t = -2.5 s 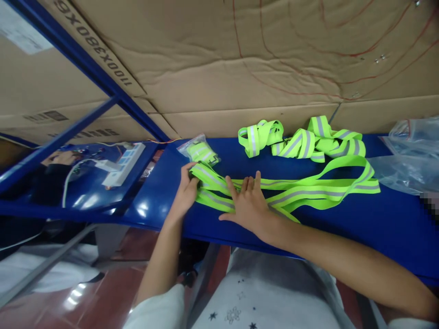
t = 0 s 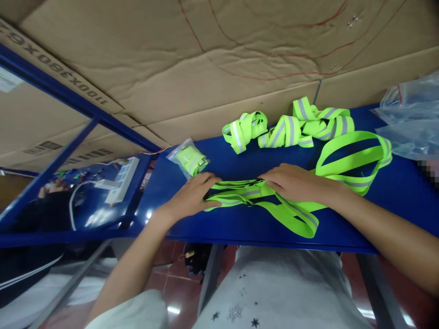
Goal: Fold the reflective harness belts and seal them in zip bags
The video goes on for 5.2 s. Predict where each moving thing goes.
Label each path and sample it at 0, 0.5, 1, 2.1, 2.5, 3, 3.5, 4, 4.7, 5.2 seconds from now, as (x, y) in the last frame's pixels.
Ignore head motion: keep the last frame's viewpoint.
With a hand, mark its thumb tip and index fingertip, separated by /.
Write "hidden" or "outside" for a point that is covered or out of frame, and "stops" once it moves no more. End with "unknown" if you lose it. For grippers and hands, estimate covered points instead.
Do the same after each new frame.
neon green reflective harness belt: (295, 192) (308, 186) (311, 188) (312, 179) (319, 182) (324, 178) (331, 182) (324, 195) (311, 192) (312, 180)
left hand: (220, 203)/(221, 181) (227, 194)/(229, 188) (227, 191)/(227, 190) (236, 214)/(243, 198) (229, 198)/(232, 180) (230, 196)/(236, 185) (227, 188)/(227, 172) (231, 186)/(223, 171) (210, 177)/(218, 168) (263, 201)/(262, 171)
right hand: (268, 182)/(258, 182) (250, 190)/(251, 179) (257, 189)/(254, 187) (267, 211)/(257, 194) (265, 207)/(260, 198) (268, 199)/(264, 189) (284, 181)/(274, 176) (285, 182)/(278, 177) (289, 174)/(282, 160) (309, 198)/(290, 185)

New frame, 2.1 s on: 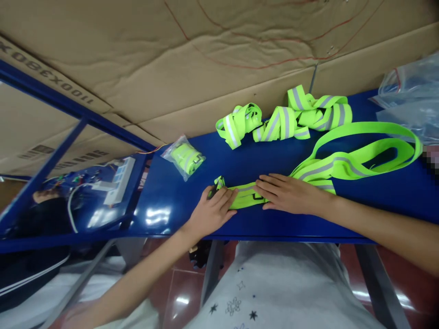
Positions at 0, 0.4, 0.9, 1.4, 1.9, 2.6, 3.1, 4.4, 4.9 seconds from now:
neon green reflective harness belt: (309, 172) (315, 175) (320, 170) (328, 174) (321, 188) (307, 185) (308, 173) stops
left hand: (233, 210)/(239, 194) (225, 194)/(227, 177) (226, 193)/(231, 181) (222, 185)/(222, 168) (227, 182)/(218, 168) (204, 175)/(212, 165) (260, 197)/(258, 165) (254, 193)/(248, 174) (262, 210)/(256, 187)
right hand: (263, 206)/(253, 189) (261, 202)/(256, 193) (264, 194)/(260, 184) (279, 175)/(270, 170) (281, 176)/(274, 171) (284, 168)/(277, 154) (305, 192)/(286, 179) (265, 184)/(256, 172) (258, 169)/(260, 167)

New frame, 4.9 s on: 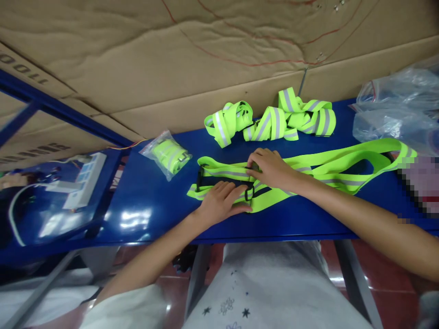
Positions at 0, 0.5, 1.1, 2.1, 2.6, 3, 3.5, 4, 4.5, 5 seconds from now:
neon green reflective harness belt: (298, 174) (301, 170) (297, 175) (299, 175) (301, 173) (301, 173) (303, 171) (303, 172) (305, 172) (308, 173)
left hand: (252, 211)/(246, 188) (252, 216)/(247, 184) (248, 203)/(243, 177) (199, 171)/(196, 155) (204, 180)/(215, 150) (213, 173)/(217, 164) (211, 170)/(211, 160) (219, 173)/(211, 159) (217, 172)/(209, 155) unknown
right hand: (248, 169)/(250, 167) (255, 164)/(247, 162) (244, 191)/(237, 167) (252, 195)/(239, 177) (249, 200)/(245, 180) (250, 198)/(240, 177) (250, 198)/(242, 179) (250, 199)/(241, 179) (251, 190)/(253, 179) (272, 170)/(259, 162)

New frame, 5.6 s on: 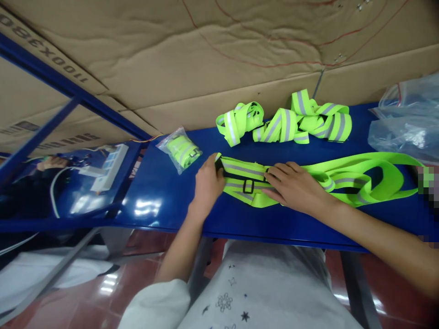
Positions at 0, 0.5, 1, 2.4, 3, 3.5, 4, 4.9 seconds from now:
neon green reflective harness belt: (316, 178) (326, 177) (328, 179) (318, 179) (315, 175) (304, 166) (300, 168) (295, 169)
left hand: (220, 173)/(219, 154) (226, 181)/(228, 153) (236, 173)/(238, 160) (234, 169)/(228, 156) (227, 169)/(222, 156) (224, 168)/(218, 156) stops
right hand: (265, 189)/(267, 177) (289, 177)/(276, 175) (291, 173)/(280, 170) (268, 211)/(275, 193) (282, 187)/(269, 180) (275, 190)/(271, 178) (278, 170)/(277, 168) (279, 174)/(279, 158)

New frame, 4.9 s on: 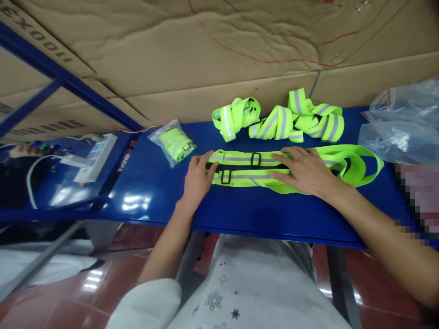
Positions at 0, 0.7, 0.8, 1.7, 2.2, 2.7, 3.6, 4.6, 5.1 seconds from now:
neon green reflective harness belt: (288, 167) (288, 175) (290, 176) (300, 178) (298, 179) (294, 178) (281, 178) (288, 180) (287, 184)
left hand: (216, 164)/(212, 151) (216, 160)/(218, 148) (222, 162)/(228, 150) (239, 166)/(237, 147) (259, 175)/(265, 162) (251, 168)/(245, 151) (269, 176)/(274, 166) (280, 182)/(291, 169) (285, 184)/(276, 160)
right hand: (272, 171)/(273, 155) (279, 178)/(268, 167) (278, 179)/(268, 167) (269, 190)/(267, 170) (267, 198)/(267, 167) (268, 197)/(263, 172) (280, 187)/(281, 176) (296, 205)/(285, 183) (315, 209)/(291, 186)

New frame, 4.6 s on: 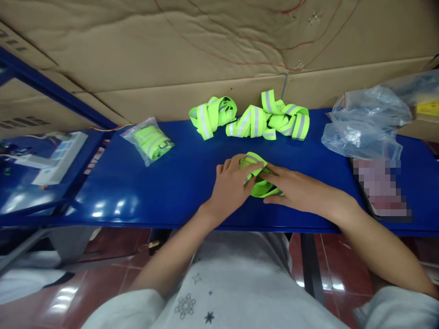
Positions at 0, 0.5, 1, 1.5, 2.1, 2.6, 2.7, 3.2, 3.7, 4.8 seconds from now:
neon green reflective harness belt: (259, 175) (259, 179) (259, 171) (247, 165) (232, 159) (233, 166) (234, 166) (208, 169) (196, 183) (211, 176)
clear plastic zip bag: (361, 142) (361, 142) (361, 142) (361, 142) (361, 142) (361, 142) (361, 142) (350, 139) (293, 92) (231, 134)
left hand: (252, 177)/(262, 165) (257, 179)/(250, 157) (256, 172)/(255, 154) (245, 176)/(243, 154) (238, 179)/(225, 146) (237, 165)/(237, 157) (236, 166)/(236, 154) (208, 163)/(214, 158) (187, 175)/(215, 164) (211, 170)/(222, 164)
right hand: (266, 199)/(257, 178) (284, 201)/(262, 181) (266, 182)/(265, 174) (252, 182)/(254, 155) (227, 162)/(229, 160) (230, 164)/(229, 157) (233, 177)/(228, 165) (390, 132)/(404, 136) (281, 129)/(266, 127) (225, 153)/(228, 154)

